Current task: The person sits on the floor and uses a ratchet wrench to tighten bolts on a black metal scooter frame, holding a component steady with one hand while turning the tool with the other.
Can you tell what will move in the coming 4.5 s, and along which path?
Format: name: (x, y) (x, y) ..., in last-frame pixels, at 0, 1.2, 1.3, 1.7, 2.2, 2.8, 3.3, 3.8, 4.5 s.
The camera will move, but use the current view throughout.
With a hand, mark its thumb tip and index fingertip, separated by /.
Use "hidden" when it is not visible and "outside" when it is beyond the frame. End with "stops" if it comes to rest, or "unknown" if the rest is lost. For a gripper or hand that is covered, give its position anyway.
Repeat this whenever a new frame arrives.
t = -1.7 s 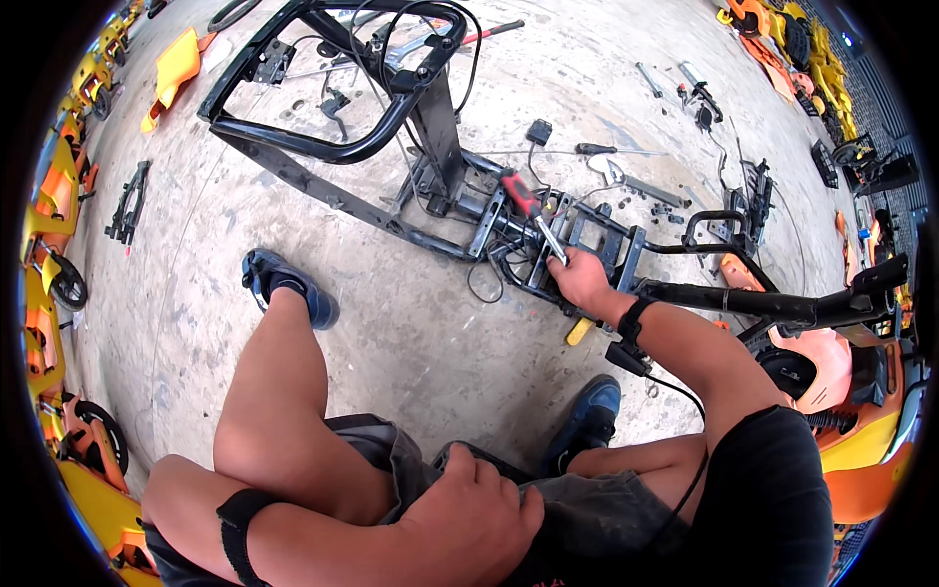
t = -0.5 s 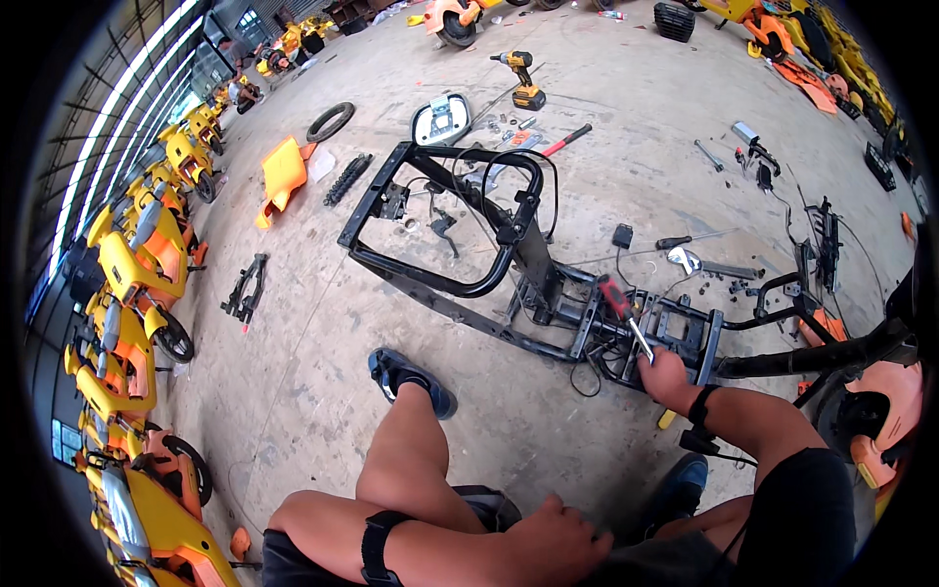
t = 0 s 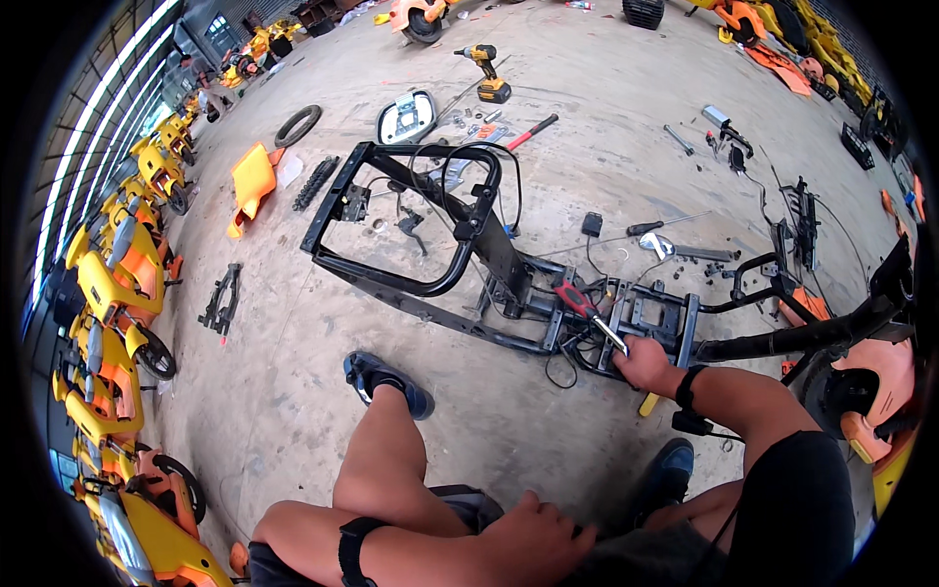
ratchet wrench with red and black handle: (597, 321) (584, 323) (573, 341) (573, 387) (605, 305) (575, 350) (583, 332) (601, 309) (576, 352)
right hand: (619, 357)/(627, 360) (614, 359)/(621, 356) (613, 365)/(619, 359) (614, 380)/(615, 371) (617, 349)/(622, 351) (611, 364)/(616, 360) (613, 363)/(618, 359) (616, 345)/(622, 351) (615, 365)/(619, 361)

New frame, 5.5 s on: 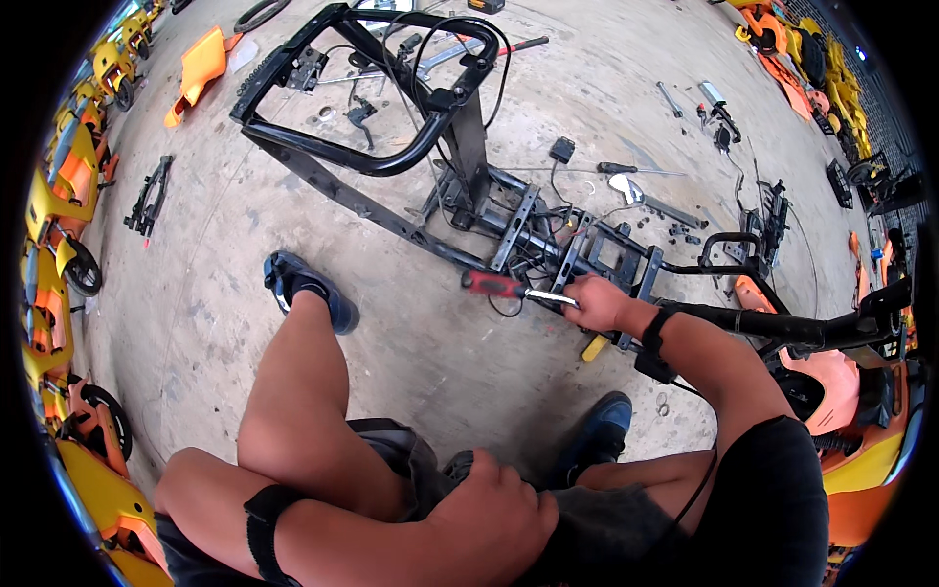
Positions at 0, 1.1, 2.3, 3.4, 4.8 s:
ratchet wrench with red and black handle: (525, 292) (611, 241) (573, 243) (526, 312) (525, 297)
right hand: (568, 308)/(574, 304) (591, 275)/(593, 286) (578, 284)/(582, 290) (566, 314)/(570, 308) (565, 313)/(571, 309)

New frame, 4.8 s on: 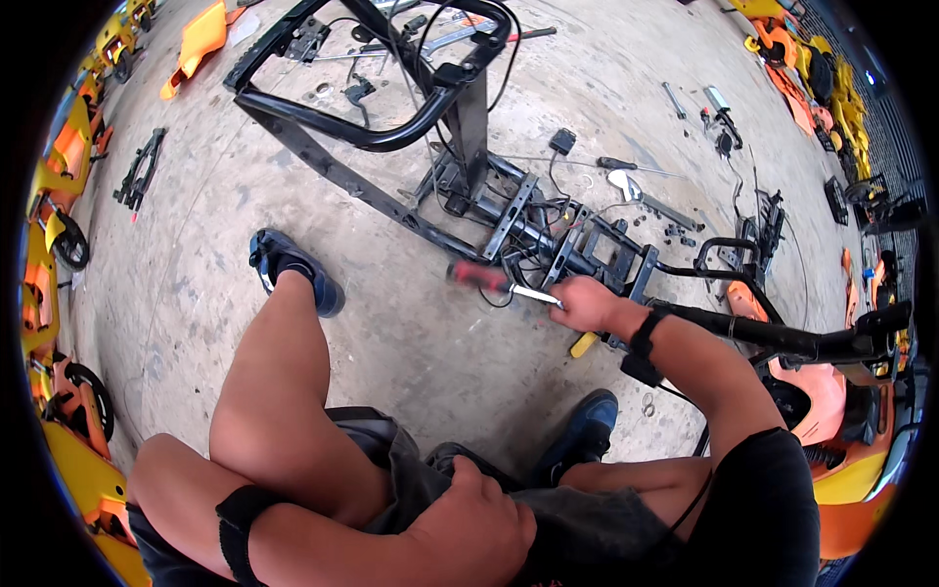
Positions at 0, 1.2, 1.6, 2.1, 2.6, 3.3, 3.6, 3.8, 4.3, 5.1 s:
ratchet wrench with red and black handle: (514, 288) (593, 229) (526, 257) (526, 249) (615, 238) (625, 250) (542, 250) (532, 254) (526, 265) (510, 301)
left hand: (500, 544)/(501, 512) (503, 551)/(504, 519) (501, 534)/(502, 505) (504, 547)/(507, 513) (503, 549)/(504, 519) (487, 554)/(485, 527) (485, 548)/(483, 521) (491, 542)/(490, 518) (489, 547)/(485, 524) (500, 538)/(498, 514)
right hand: (554, 305)/(560, 301) (578, 269)/(579, 280) (556, 292)/(562, 292) (554, 290)/(562, 290) (588, 266)/(589, 278) (594, 268)/(592, 282) (562, 288)/(570, 290) (559, 288)/(566, 290) (557, 292)/(567, 293) (553, 314)/(560, 306)

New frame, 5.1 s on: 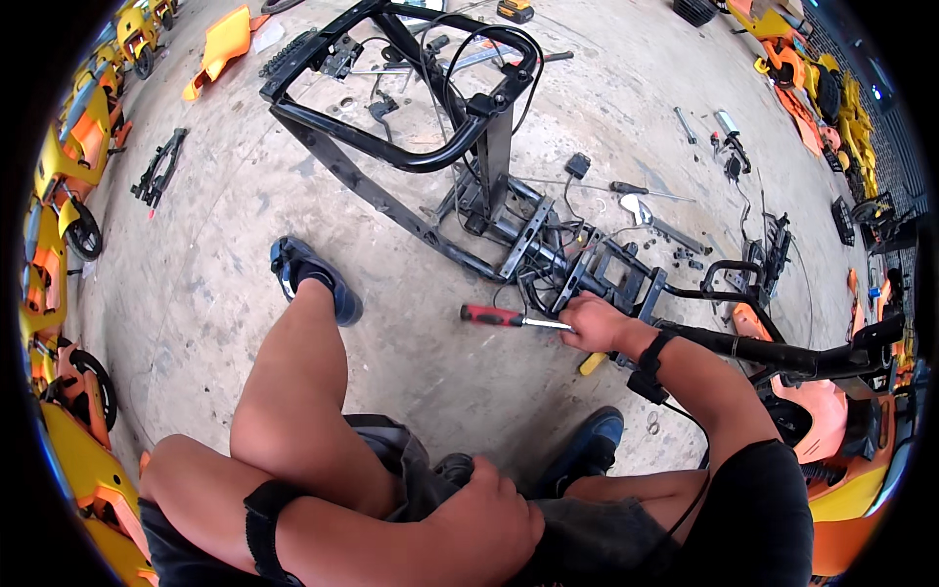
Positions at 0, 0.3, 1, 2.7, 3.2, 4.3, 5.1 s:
ratchet wrench with red and black handle: (525, 321) (630, 269) (626, 264) (624, 259) (602, 254) (594, 255) (594, 253)
right hand: (565, 336)/(573, 329) (598, 292)/(598, 305) (597, 295)/(598, 305) (593, 310)/(599, 311) (590, 283)/(599, 297) stops

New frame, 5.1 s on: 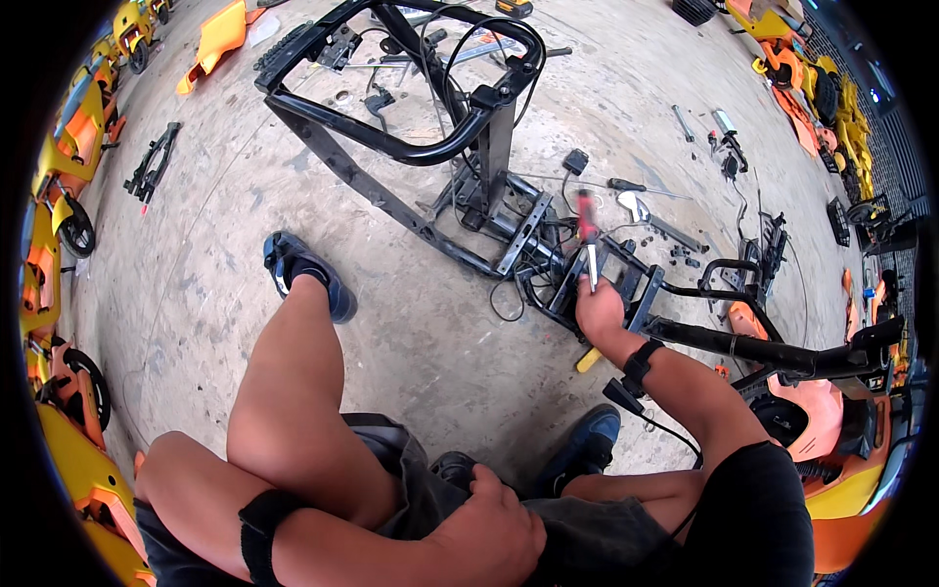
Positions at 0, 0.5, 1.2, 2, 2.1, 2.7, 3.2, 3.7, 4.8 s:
ratchet wrench with red and black handle: (591, 247) (530, 301) (525, 299) (513, 325) (528, 284) (521, 311) (560, 252) (527, 306) (529, 298)
right hand: (584, 281)/(590, 295) (559, 312)/(573, 311) (555, 314)/(567, 310) (550, 326)/(562, 319) (557, 306)/(570, 308) (555, 322)/(565, 315) (570, 286)/(582, 294) (560, 325)/(569, 316) (558, 322)/(567, 312)

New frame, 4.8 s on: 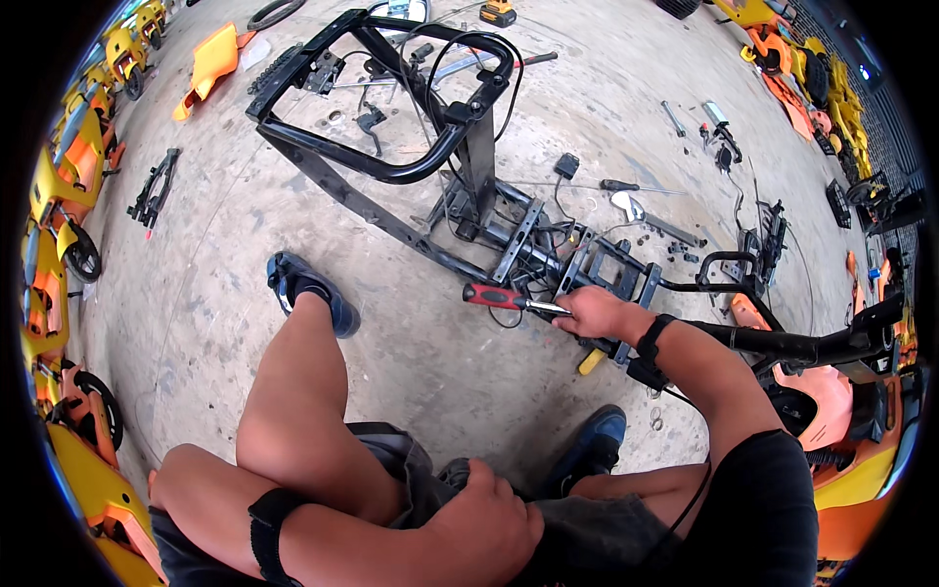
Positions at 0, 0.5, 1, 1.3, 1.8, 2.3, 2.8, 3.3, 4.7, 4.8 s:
ratchet wrench with red and black handle: (527, 304) (534, 366) (600, 248) (524, 367) (543, 269) (596, 247) (524, 337) (563, 248) (550, 335) (578, 323)
left hand: (507, 541)/(509, 516) (504, 537)/(500, 518) (504, 539)/(502, 518) (502, 536)/(501, 515) (503, 539)/(504, 517) (505, 537)/(511, 506) (501, 525)/(500, 500) (504, 523)/(503, 499) (495, 389)/(490, 350) (520, 413)/(513, 378)
right hand: (557, 325)/(566, 315) (562, 349)/(563, 336) (579, 279)/(588, 290) (555, 347)/(560, 336) (562, 304)/(574, 305) (584, 280)/(592, 292) (557, 330)/(563, 321) (565, 289)/(574, 295) (539, 352)/(557, 388) (559, 333)/(573, 377)

